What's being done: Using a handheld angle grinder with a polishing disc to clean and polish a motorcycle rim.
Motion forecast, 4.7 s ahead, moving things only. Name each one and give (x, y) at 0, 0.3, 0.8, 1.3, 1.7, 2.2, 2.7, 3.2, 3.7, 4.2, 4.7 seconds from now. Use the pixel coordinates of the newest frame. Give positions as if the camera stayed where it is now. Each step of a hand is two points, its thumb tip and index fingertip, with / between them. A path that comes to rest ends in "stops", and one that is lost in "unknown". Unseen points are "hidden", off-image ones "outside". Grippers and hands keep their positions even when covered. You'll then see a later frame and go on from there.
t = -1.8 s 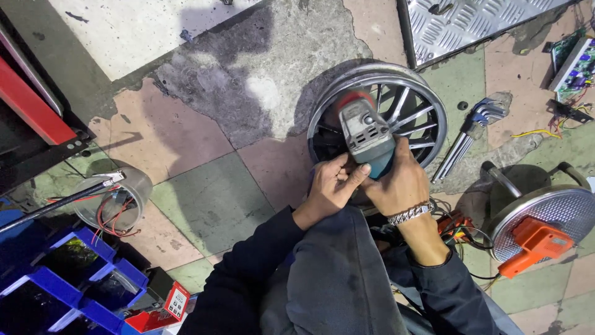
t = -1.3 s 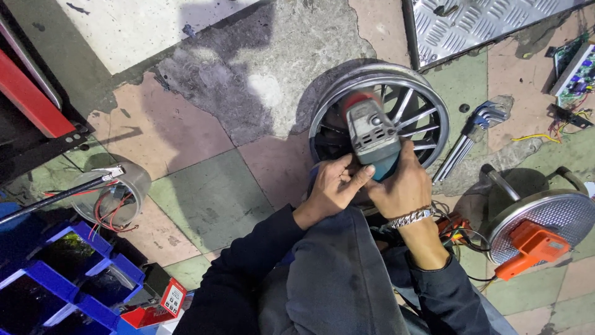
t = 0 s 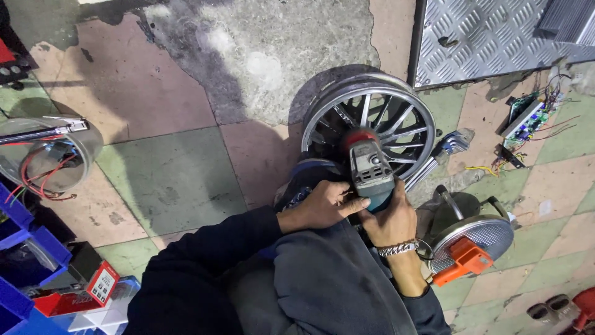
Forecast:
teal angle grinder with red disc: (375, 182) (375, 181) (366, 169) (356, 163) (353, 161) (367, 166) (389, 189) (375, 183) (376, 176) (396, 183) (406, 173)
left hand: (373, 201)/(348, 210) (370, 197)/(348, 207) (359, 185)/(347, 195) (351, 182)/(341, 191) (348, 181)/(341, 185) (364, 184)/(349, 193) (383, 203)/(357, 210) (372, 198)/(350, 205) (373, 194)/(351, 203) (389, 197)/(360, 198) (397, 189)/(367, 193)
right hand: (363, 206)/(391, 182) (362, 205)/(391, 177) (355, 193)/(383, 167) (350, 185)/(375, 154) (347, 183)/(373, 153) (354, 187)/(380, 159) (370, 205)/(398, 189) (362, 202)/(390, 173) (361, 199)/(392, 171) (372, 189)/(396, 178) (381, 183)/(407, 171)

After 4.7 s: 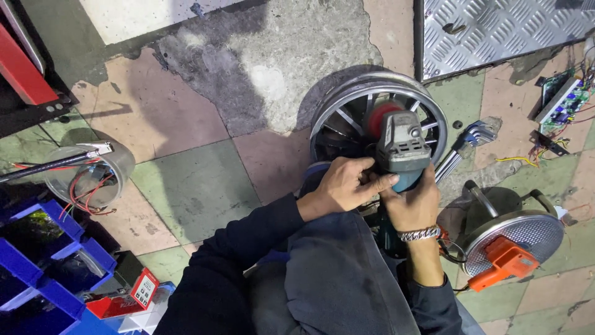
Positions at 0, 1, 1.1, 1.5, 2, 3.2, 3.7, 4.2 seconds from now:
teal angle grinder with red disc: (407, 163) (433, 168) (439, 171) (446, 179) (453, 187) (437, 201) (402, 195) (386, 204)
left hand: (394, 179)/(366, 185) (417, 184)/(395, 189) (425, 189)/(401, 192) (438, 193)/(404, 196) (444, 204)/(408, 203) (431, 211)/(398, 210) (406, 211)/(389, 212) (388, 218)/(376, 219)
right hand: (385, 174)/(413, 161) (407, 176)/(438, 168) (413, 183)/(443, 177) (417, 185)/(441, 181) (423, 191)/(442, 192) (411, 202)/(430, 204) (382, 213)/(416, 198) (371, 222)/(405, 202)

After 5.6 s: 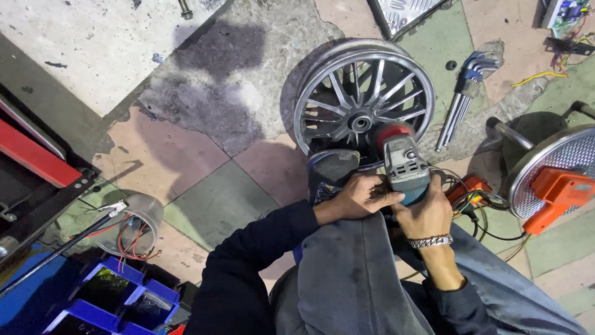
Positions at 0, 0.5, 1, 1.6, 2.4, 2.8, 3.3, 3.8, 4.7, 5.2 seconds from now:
teal angle grinder with red disc: (410, 180) (424, 176) (410, 181) (398, 177) (405, 180) (399, 177) (397, 172) (404, 172) (432, 150) (424, 148)
silver spoked motorcycle rim: (363, 109) (363, 109) (363, 109) (363, 109) (363, 109) (363, 109) (363, 109) (363, 109) (339, 105) (307, 110)
left hand: (404, 194)/(384, 198) (412, 192)/(389, 195) (403, 199)/(381, 201) (394, 193)/(376, 206) (399, 200)/(375, 206) (398, 193)/(374, 203) (400, 191)/(382, 204) (404, 189)/(379, 201) (325, 65)/(314, 53) (277, 142)/(276, 150)
right hand: (395, 197)/(425, 176) (405, 189)/(430, 177) (397, 198)/(423, 183) (395, 201)/(424, 169) (398, 205)/(427, 177) (395, 200)/(420, 176) (394, 197)/(420, 165) (399, 195)/(427, 169) (415, 170)/(447, 155) (407, 170)/(436, 153)

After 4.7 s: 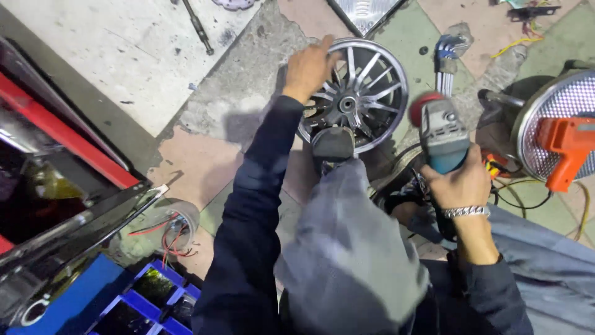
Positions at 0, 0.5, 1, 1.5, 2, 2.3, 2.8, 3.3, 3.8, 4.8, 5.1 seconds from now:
teal angle grinder with red disc: (446, 147) (438, 145) (430, 168) (394, 143) (371, 136) (374, 127) (377, 116) (382, 108) (392, 116) (397, 126) (401, 119)
silver spoked motorcycle rim: (351, 97) (318, 101) (338, 101) (326, 101) stops
left hand: (338, 54)/(328, 42) (287, 133)/(285, 142) (327, 159)/(322, 156) (366, 167)/(362, 153) (370, 166)/(362, 162) (374, 157)/(364, 158) (373, 148)/(371, 142) (373, 141)/(373, 133) (384, 148)/(384, 138) (391, 154)/(380, 156) (392, 148)/(382, 151)
right hand: (427, 167)/(462, 153) (418, 166)/(450, 151) (410, 188)/(440, 164) (369, 167)/(405, 139) (360, 157)/(381, 134) (356, 149)/(380, 126) (370, 136)/(387, 106) (369, 128)/(384, 98) (382, 136)/(397, 108) (371, 142)/(401, 123) (371, 136)/(403, 117)

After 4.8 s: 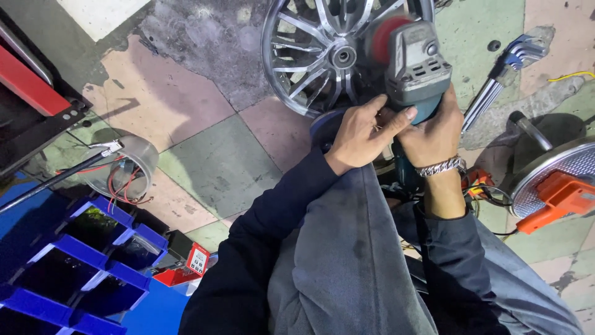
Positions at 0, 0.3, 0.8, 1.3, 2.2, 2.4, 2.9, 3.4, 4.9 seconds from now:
teal angle grinder with red disc: (419, 87) (425, 79) (388, 89) (375, 70) (371, 72) (370, 61) (372, 93) (364, 91) (400, 96)
left hand: (412, 116)/(395, 120) (415, 108)/(399, 114) (384, 121)/(379, 118) (369, 104)/(364, 101) (366, 104)/(358, 109) (364, 95)/(361, 96) (369, 119)/(367, 118) (364, 118)/(360, 119) (399, 128)/(382, 130)
right hand: (384, 105)/(422, 86) (385, 99)/(426, 79) (368, 112)/(396, 87) (360, 95)/(386, 63) (346, 99)/(381, 65) (355, 86)/(382, 54) (361, 121)/(389, 89) (351, 116)/(380, 76) (371, 117)/(405, 95)

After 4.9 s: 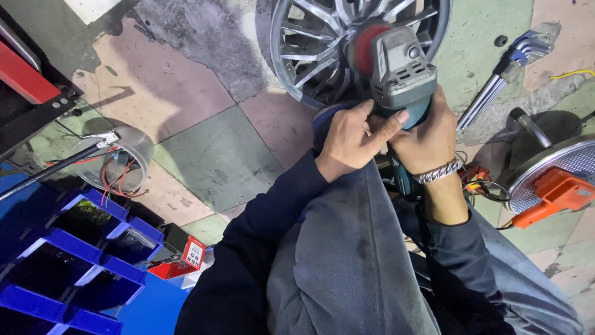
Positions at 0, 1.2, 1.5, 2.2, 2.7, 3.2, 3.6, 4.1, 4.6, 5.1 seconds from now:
teal angle grinder with red disc: (407, 91) (407, 81) (392, 80) (380, 86) (405, 101) (399, 95) (409, 88) (399, 92) (380, 89) (378, 82)
left hand: (407, 124)/(388, 125) (397, 112)/(386, 126) (382, 114)/(370, 127) (381, 112)/(359, 120) (401, 128)/(377, 127) (397, 121)/(378, 124) (411, 124)/(388, 127) (401, 129)/(382, 122) (388, 128)/(359, 107) (385, 121)/(355, 100)
right hand: (376, 112)/(411, 90) (390, 112)/(410, 78) (376, 112)/(396, 75) (355, 100)/(373, 91) (386, 115)/(403, 106) (384, 111)/(397, 96) (382, 116)/(401, 91) (377, 115)/(394, 92) (349, 121)/(365, 91) (355, 115)/(370, 90)

